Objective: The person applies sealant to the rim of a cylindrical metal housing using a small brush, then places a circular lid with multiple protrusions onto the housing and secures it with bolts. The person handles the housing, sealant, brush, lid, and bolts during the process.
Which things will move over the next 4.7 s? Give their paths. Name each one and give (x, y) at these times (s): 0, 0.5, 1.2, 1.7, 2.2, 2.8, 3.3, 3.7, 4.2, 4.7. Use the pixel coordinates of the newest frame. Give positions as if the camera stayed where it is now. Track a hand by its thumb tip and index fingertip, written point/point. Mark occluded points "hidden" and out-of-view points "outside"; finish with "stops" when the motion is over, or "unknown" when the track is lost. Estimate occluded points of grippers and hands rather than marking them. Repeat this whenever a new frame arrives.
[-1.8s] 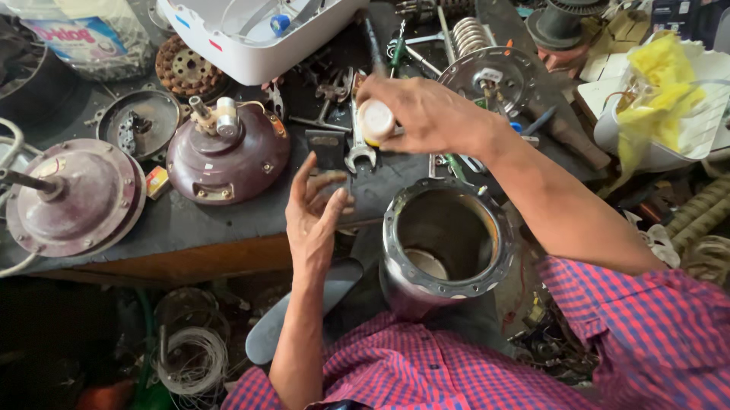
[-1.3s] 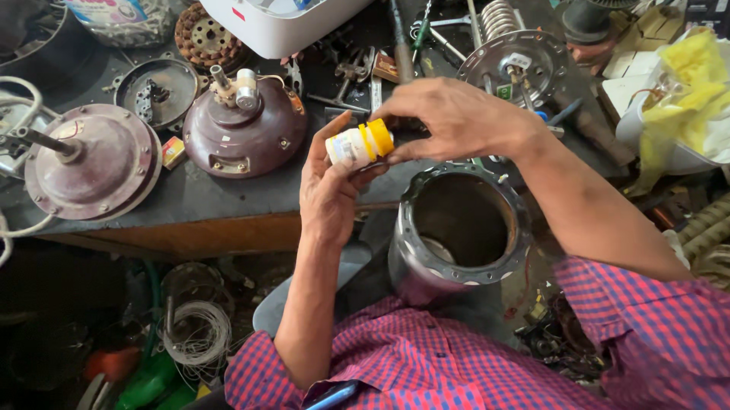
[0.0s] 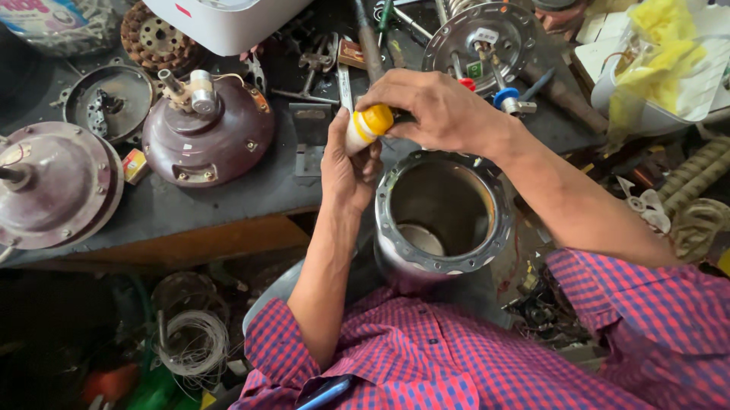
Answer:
small white sealant bottle: (358, 133) (367, 136) (365, 140) (367, 143) (364, 143) (371, 156) (375, 158) (373, 163) (379, 140) (365, 106)
yellow cap with applicator brush: (376, 118) (401, 106) (478, 110) (485, 131) (520, 164) (532, 191) (533, 195) (526, 198) (436, 128) (391, 101)
left hand: (340, 111)/(366, 124) (349, 114)/(387, 112) (348, 119)/(389, 116) (348, 121)/(389, 118) (345, 123)/(387, 117) (352, 137)/(393, 131) (359, 138)/(400, 132) (354, 141)/(404, 127) (363, 119)/(396, 91) (348, 79)/(376, 52)
right hand: (389, 135)/(359, 102) (409, 130)/(389, 83) (485, 134)/(473, 89) (490, 151)/(469, 115) (518, 186)/(516, 156) (523, 210)/(532, 173) (530, 215)/(534, 179) (528, 215)/(526, 176) (438, 156)/(425, 117) (401, 117)/(386, 95)

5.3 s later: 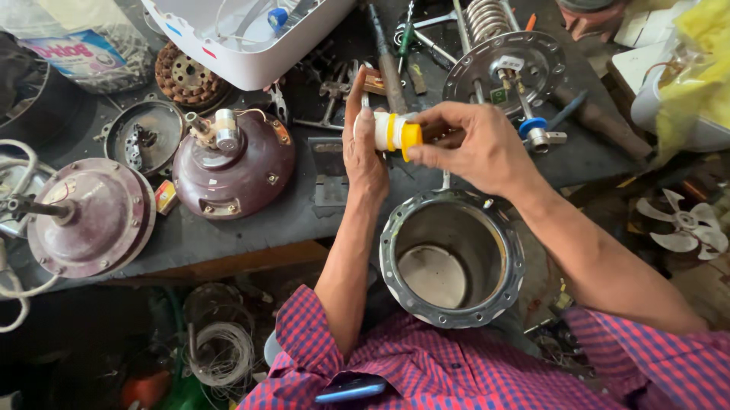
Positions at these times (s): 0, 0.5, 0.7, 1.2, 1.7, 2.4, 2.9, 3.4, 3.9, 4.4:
small white sealant bottle: (387, 131) (389, 132) (391, 139) (383, 174) (378, 177) (383, 184) stops
yellow cap with applicator brush: (411, 140) (443, 128) (448, 135) (472, 176) (533, 203) (514, 210) (534, 209) (516, 203) (517, 190) (501, 183)
left hand: (365, 111)/(362, 73) (361, 117)/(367, 78) (366, 120)/(378, 83) (357, 156)/(384, 123) (355, 156)/(391, 127) (365, 162)/(399, 135) (363, 163)/(400, 134) stops
right hand: (416, 155)/(413, 124) (450, 126)/(444, 116) (459, 131)/(451, 121) (483, 198)/(477, 153) (540, 221)/(549, 193) (503, 232)/(520, 236) (527, 230)/(543, 223) (513, 220)/(533, 214) (515, 210)/(534, 193) (505, 201)/(513, 174)

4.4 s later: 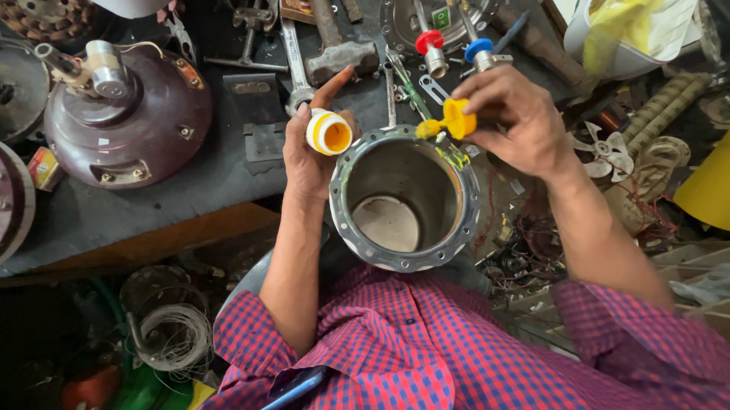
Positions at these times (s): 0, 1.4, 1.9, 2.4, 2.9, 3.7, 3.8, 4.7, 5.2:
small white sealant bottle: (328, 132) (348, 153) (348, 160) (339, 162) (319, 160) (324, 169) (322, 171) stops
yellow cap with applicator brush: (457, 118) (518, 189) (521, 222) (498, 283) (488, 258) (499, 240) (494, 245) (488, 257) (516, 282)
cylindrical steel housing with flanged rim: (404, 199) (416, 221) (413, 230) (417, 242) (409, 226) (413, 235) (411, 239) stops
left hand: (304, 105)/(348, 72) (327, 127)/(366, 88) (328, 134)/(360, 89) (315, 139)/(348, 87) (289, 139)/(317, 103) (295, 149)/(319, 110) (294, 149)/(320, 109) (286, 153)/(309, 116) (286, 151)/(310, 115)
right hand: (461, 140)/(470, 108) (516, 207)/(531, 169) (515, 242)/(531, 210) (489, 302)/(507, 298) (471, 272)/(481, 275) (479, 254)/(514, 248) (476, 260)/(511, 251) (515, 241)/(490, 240) (544, 274)/(524, 258)

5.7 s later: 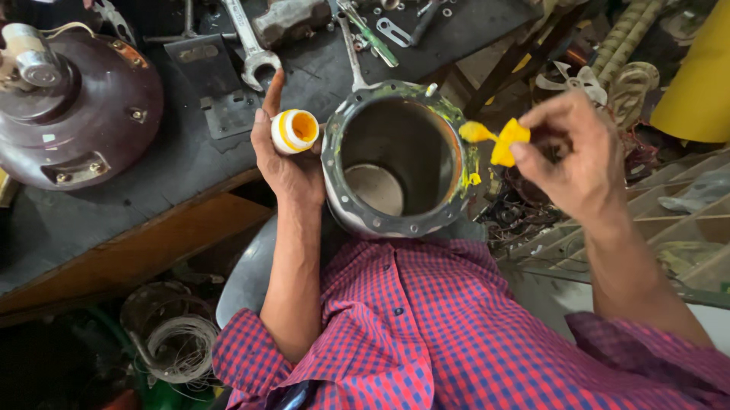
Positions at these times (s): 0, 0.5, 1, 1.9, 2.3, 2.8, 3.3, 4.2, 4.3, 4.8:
small white sealant bottle: (294, 131) (294, 130) (300, 131) (313, 133) (314, 132) (319, 133) (314, 135) (325, 111) (324, 107) (292, 42)
yellow cap with applicator brush: (509, 142) (529, 191) (506, 206) (481, 190) (471, 183) (458, 158) (464, 152) (361, 87) (361, 88) (318, 38)
cylindrical steel housing with flanged rim: (397, 162) (406, 154) (406, 159) (411, 152) (415, 131) (416, 122) (403, 150) stops
left hand: (257, 111)/(279, 72) (256, 110)/(277, 68) (262, 114)/(280, 74) (276, 119)/(286, 77) (278, 118)/(284, 78) (282, 116)/(284, 76) (280, 114)/(311, 74) (294, 83)/(344, 40) (290, 78)/(337, 32) (265, 12)/outside
right hand: (517, 144)/(537, 121) (542, 191)/(562, 166) (500, 227)/(533, 193) (468, 205)/(505, 188) (454, 200)/(476, 175) (444, 184)/(458, 155) (461, 184)/(469, 138) (381, 112)/(348, 67) (382, 116)/(349, 70) (336, 77)/(312, 12)

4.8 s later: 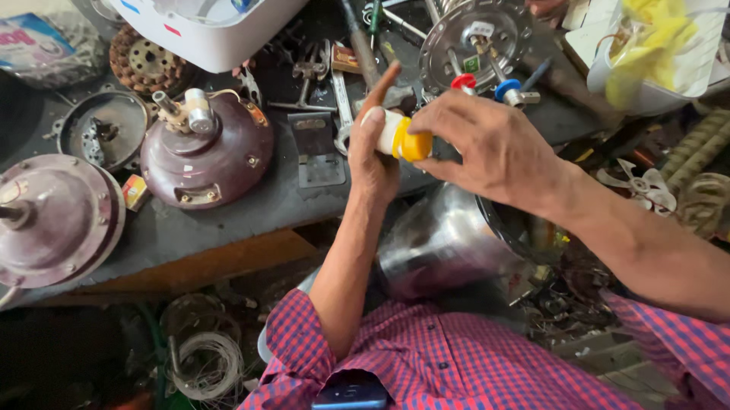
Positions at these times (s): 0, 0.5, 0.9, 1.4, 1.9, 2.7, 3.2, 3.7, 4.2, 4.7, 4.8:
small white sealant bottle: (388, 132) (380, 85) (382, 85) (378, 84) (349, 81) (329, 76) (371, 111) (332, 190) (311, 218) (305, 208) (307, 207)
yellow cap with applicator brush: (414, 140) (403, 95) (392, 105) (391, 104) (391, 86) (368, 86) (412, 135) (361, 193) (340, 218) stops
left hand: (376, 114)/(391, 69) (383, 47)/(368, 26) (391, 44)/(368, 35) (379, 35)/(364, 18) (325, 64)/(343, 24) (292, 42)/(330, 21) (333, 93)/(345, 39) (322, 179)/(304, 132) (294, 199)/(285, 162) (274, 197)/(286, 166) (271, 196)/(285, 165)
right hand: (420, 167)/(415, 125) (407, 117)/(407, 78) (398, 115)/(392, 87) (399, 107)/(392, 84) (390, 104)/(395, 65) (369, 115)/(358, 64) (405, 167)/(422, 113) (351, 218)/(357, 168) (333, 238)/(336, 199) stops

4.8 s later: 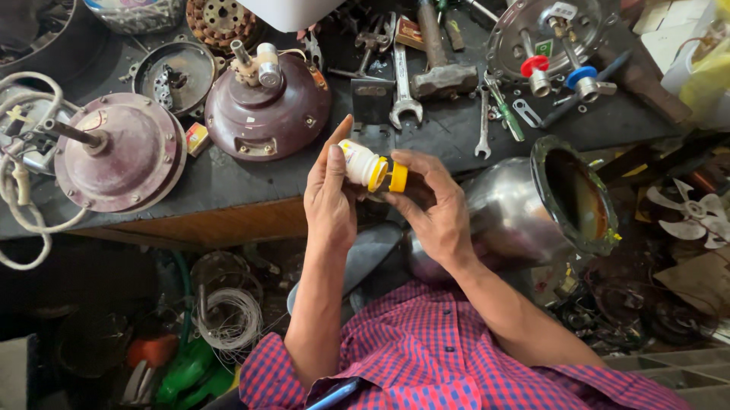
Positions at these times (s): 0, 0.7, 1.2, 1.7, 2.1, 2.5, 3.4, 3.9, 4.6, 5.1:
small white sealant bottle: (362, 165) (353, 162) (356, 160) (358, 164) (374, 177) (392, 189) (435, 212) (430, 213) (424, 212) (421, 212)
yellow cap with applicator brush: (398, 177) (380, 181) (390, 174) (404, 172) (455, 194) (643, 179) (634, 255) (627, 266) (645, 292) (648, 290)
left hand: (331, 147)/(347, 121) (319, 150)/(336, 123) (319, 154)/(337, 122) (319, 153)/(342, 126) (337, 163)/(366, 141) (364, 169)/(395, 151) (418, 187)/(449, 179) (413, 189)/(447, 181) stops
right hand: (387, 199)/(397, 158) (378, 199)/(385, 161) (396, 177)/(390, 167) (406, 183)/(412, 160) (466, 207)/(463, 178) (655, 196)/(654, 160) (626, 279)/(654, 241) (612, 282)/(654, 258) (624, 302)/(668, 286) (627, 306)/(670, 286)

